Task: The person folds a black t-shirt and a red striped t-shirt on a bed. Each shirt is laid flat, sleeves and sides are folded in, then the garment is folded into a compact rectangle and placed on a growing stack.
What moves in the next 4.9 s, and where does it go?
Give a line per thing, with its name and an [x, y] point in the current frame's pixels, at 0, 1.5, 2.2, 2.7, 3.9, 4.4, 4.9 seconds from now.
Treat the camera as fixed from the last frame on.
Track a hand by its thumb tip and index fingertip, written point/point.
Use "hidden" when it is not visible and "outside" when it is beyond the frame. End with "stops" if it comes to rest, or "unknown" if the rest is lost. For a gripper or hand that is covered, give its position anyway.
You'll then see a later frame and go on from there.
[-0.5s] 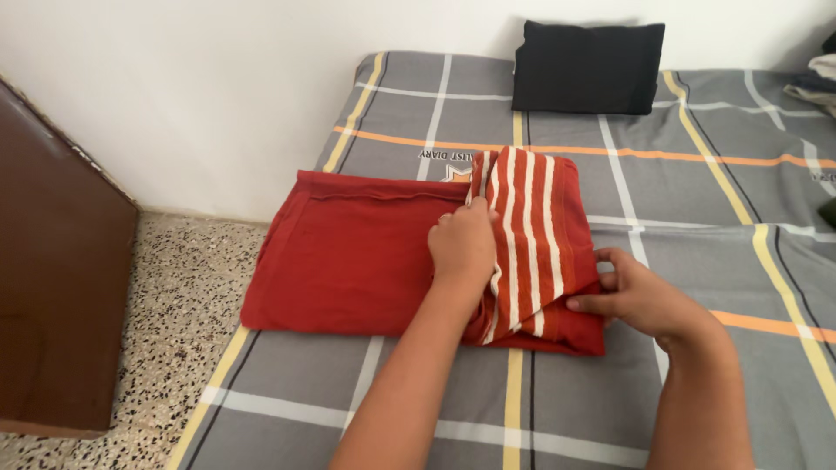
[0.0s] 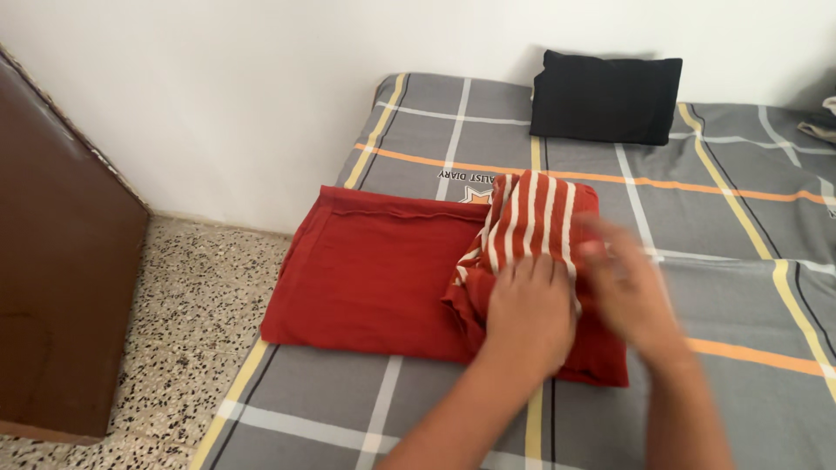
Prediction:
red t-shirt with white stripes: [447, 281] [449, 266] [529, 271] [480, 275] [442, 278] [427, 278] [426, 284]
left hand: [558, 291]/[550, 268] [553, 294]/[511, 238] [565, 291]/[542, 260] [555, 325]/[560, 291] [432, 305]/[414, 273] [359, 308]/[359, 274] [358, 297]/[339, 294]
right hand: [590, 254]/[585, 227] [560, 276]/[612, 260] [659, 249]/[661, 233] [525, 238]/[551, 193] [475, 230]/[468, 213] [411, 277]/[411, 241] [389, 203]/[391, 189]

